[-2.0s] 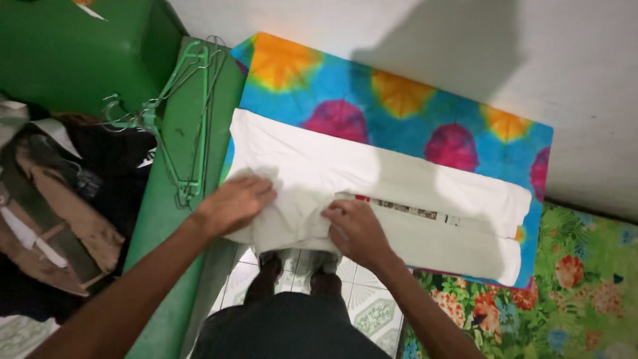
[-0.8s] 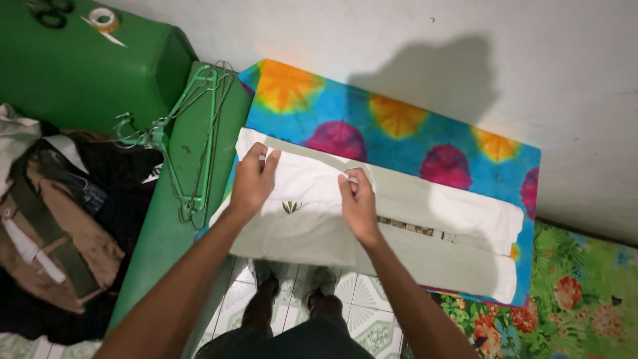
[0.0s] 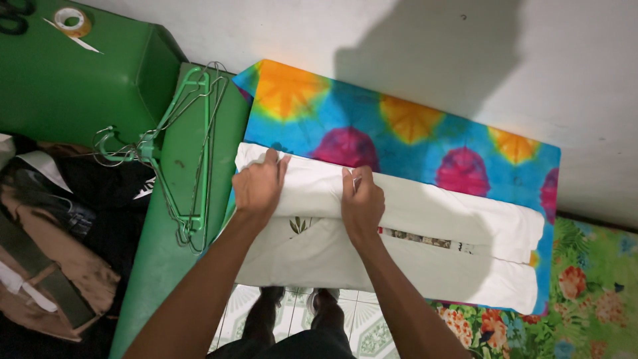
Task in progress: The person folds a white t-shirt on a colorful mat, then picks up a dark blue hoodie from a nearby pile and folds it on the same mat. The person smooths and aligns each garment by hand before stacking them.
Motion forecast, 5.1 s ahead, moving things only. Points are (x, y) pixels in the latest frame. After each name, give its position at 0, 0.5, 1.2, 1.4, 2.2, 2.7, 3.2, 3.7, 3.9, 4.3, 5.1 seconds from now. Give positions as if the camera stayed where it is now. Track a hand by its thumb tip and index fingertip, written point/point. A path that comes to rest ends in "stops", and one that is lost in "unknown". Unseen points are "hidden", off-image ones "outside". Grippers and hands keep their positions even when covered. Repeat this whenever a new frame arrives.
white t-shirt with a red and black print: (377, 232) (387, 232) (414, 233) (414, 233) (416, 246) (407, 248) (402, 247) (407, 244) (429, 240) (422, 240) (410, 244)
left hand: (287, 159)/(273, 161) (312, 199)/(321, 166) (310, 193)/(309, 162) (329, 207)/(321, 171) (414, 223)/(417, 217) (400, 230)/(399, 223) (398, 184)/(394, 175) (381, 184)/(376, 173) (399, 217)/(400, 197) (390, 225)/(401, 211) (390, 242)/(399, 226)
right hand: (346, 171)/(353, 179) (323, 188)/(327, 174) (363, 222)/(376, 192) (426, 227)/(446, 197) (509, 235)/(510, 226) (496, 244)/(504, 240) (486, 194)/(488, 190) (500, 194)/(504, 193) (491, 217)/(506, 201) (491, 231)/(492, 223) (499, 249)/(507, 234)

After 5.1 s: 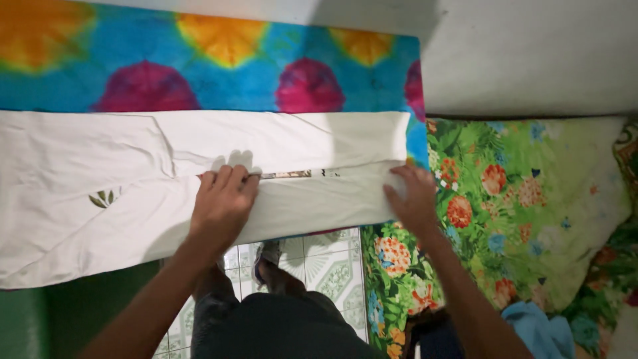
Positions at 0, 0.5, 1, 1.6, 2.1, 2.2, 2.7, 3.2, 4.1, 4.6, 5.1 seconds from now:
white t-shirt with a red and black print: (199, 184) (188, 201) (191, 164) (191, 164) (191, 164) (191, 164) (191, 164) (191, 164) (190, 186) (181, 185) (153, 193)
left hand: (246, 192)/(255, 174) (267, 191)/(271, 180) (286, 220)/(288, 188) (182, 111)/(168, 83) (170, 136)/(139, 91) (182, 147)/(157, 102) (192, 154)/(172, 110) (186, 172)/(172, 130) (73, 202)/(79, 202) (51, 114)/(68, 129) (48, 92)/(56, 69)
right hand: (387, 188)/(394, 172) (382, 168)/(381, 151) (379, 205)/(398, 173) (346, 150)/(361, 122) (272, 146)/(286, 113) (268, 138)/(285, 108) (272, 144)/(301, 113) (274, 176)/(299, 144) (46, 248)/(53, 198) (78, 211)/(83, 196) (154, 199)/(156, 184)

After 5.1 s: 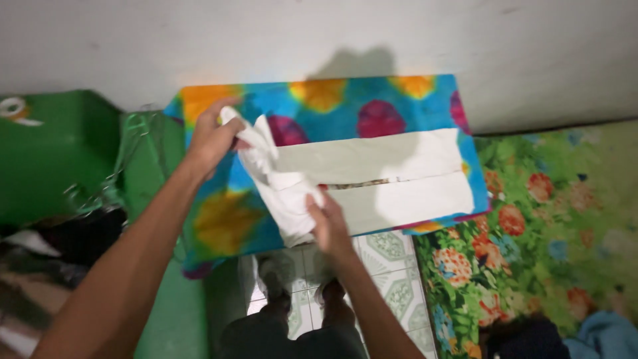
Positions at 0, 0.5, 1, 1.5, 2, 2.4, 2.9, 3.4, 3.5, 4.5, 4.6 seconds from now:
white t-shirt with a red and black print: (344, 182) (420, 176) (393, 179) (392, 180) (457, 170) (387, 170) (350, 181) (357, 177) (353, 175) (352, 165) (349, 160)
left hand: (241, 124)/(245, 109) (423, 99)/(415, 105) (425, 124)/(418, 113) (403, 146)/(385, 138) (409, 129)/(411, 110) (322, 125)/(309, 120) (313, 227)/(302, 224) (310, 220)/(303, 226) (315, 222)/(307, 223) (309, 185)/(299, 185) (311, 168)/(301, 170)
right hand: (308, 197)/(301, 189) (475, 198)/(466, 180) (460, 206)/(456, 205) (436, 208)/(435, 206) (516, 172)/(515, 153) (459, 95)/(457, 83) (393, 215)/(397, 209) (405, 208)/(405, 212) (399, 218)/(397, 220) (400, 182)/(395, 184) (392, 164)/(389, 168)

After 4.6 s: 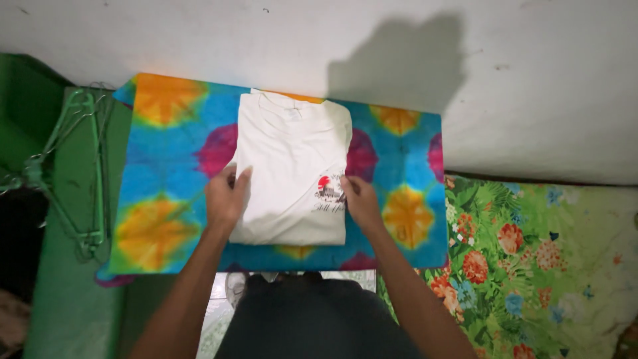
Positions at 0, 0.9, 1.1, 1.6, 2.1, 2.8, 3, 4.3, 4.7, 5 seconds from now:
white t-shirt with a red and black print: (291, 170) (296, 146) (294, 132) (298, 116) (297, 120) (287, 146) (286, 147) (302, 134) (308, 127) (307, 120)
left hand: (251, 172)/(241, 172) (245, 169)/(243, 174) (252, 182)/(254, 177) (248, 176)/(242, 180) (245, 130)/(238, 129) (263, 82)/(257, 75) (262, 73)/(253, 75) (250, 124)/(241, 128) (264, 157)/(252, 160) (262, 155)/(254, 160)
right hand: (343, 181)/(341, 183) (342, 163)/(337, 166) (329, 194)/(327, 190) (345, 183)/(344, 185) (348, 150)/(350, 149) (345, 104)/(349, 108) (352, 100)/(354, 108) (351, 137)/(349, 147) (341, 162)/(340, 163) (344, 171)/(341, 172)

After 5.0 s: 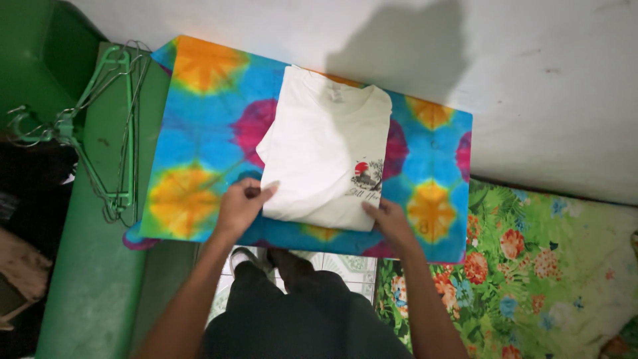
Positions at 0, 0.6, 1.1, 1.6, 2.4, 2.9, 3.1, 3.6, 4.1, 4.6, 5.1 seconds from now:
white t-shirt with a red and black print: (326, 150) (318, 151) (309, 155) (314, 160) (331, 145) (331, 145) (331, 145) (329, 163) stops
left hand: (273, 190)/(263, 194) (261, 192)/(263, 194) (252, 208)/(249, 210) (263, 215)/(252, 208) (333, 164)/(325, 126) (316, 103)/(313, 74) (285, 107)/(282, 92) (283, 148)/(277, 146) (286, 149)/(276, 148) (283, 195)/(267, 192) (278, 222)/(277, 217)
right hand: (366, 205)/(362, 204) (368, 204)/(360, 200) (359, 221)/(355, 220) (359, 218)/(358, 222) (337, 176)/(355, 147) (358, 125)/(375, 99) (372, 138)/(393, 119) (377, 165)/(383, 168) (379, 166)/(377, 170) (366, 200)/(362, 197) (365, 236)/(361, 229)

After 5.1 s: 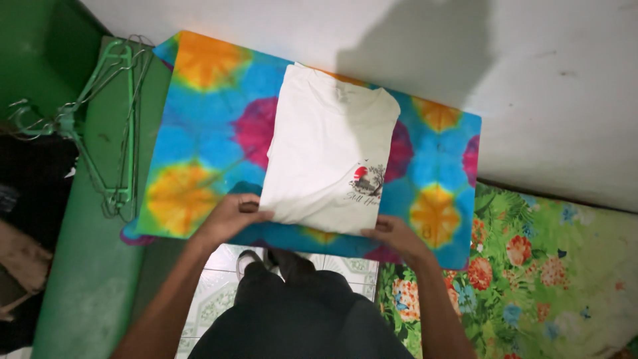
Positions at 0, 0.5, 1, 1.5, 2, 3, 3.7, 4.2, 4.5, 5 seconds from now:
white t-shirt with a red and black print: (330, 153) (325, 148) (313, 123) (313, 123) (313, 123) (293, 153) (283, 147) (278, 139) (284, 140) (287, 141)
left hand: (272, 212)/(271, 208) (261, 202)/(259, 202) (307, 147)/(299, 111) (300, 89)/(294, 57) (291, 96)/(292, 71) (243, 194)/(235, 195) (222, 194)/(217, 200) (215, 192)/(209, 199) (218, 189)/(213, 194) (207, 187)/(207, 186)
right hand: (365, 230)/(361, 223) (371, 222)/(367, 218) (315, 157)/(331, 130) (348, 111)/(371, 86) (351, 118)/(371, 89) (291, 226)/(293, 223) (316, 217)/(323, 211) (328, 214)/(336, 215) (331, 217)/(337, 218) (340, 215)/(345, 215)

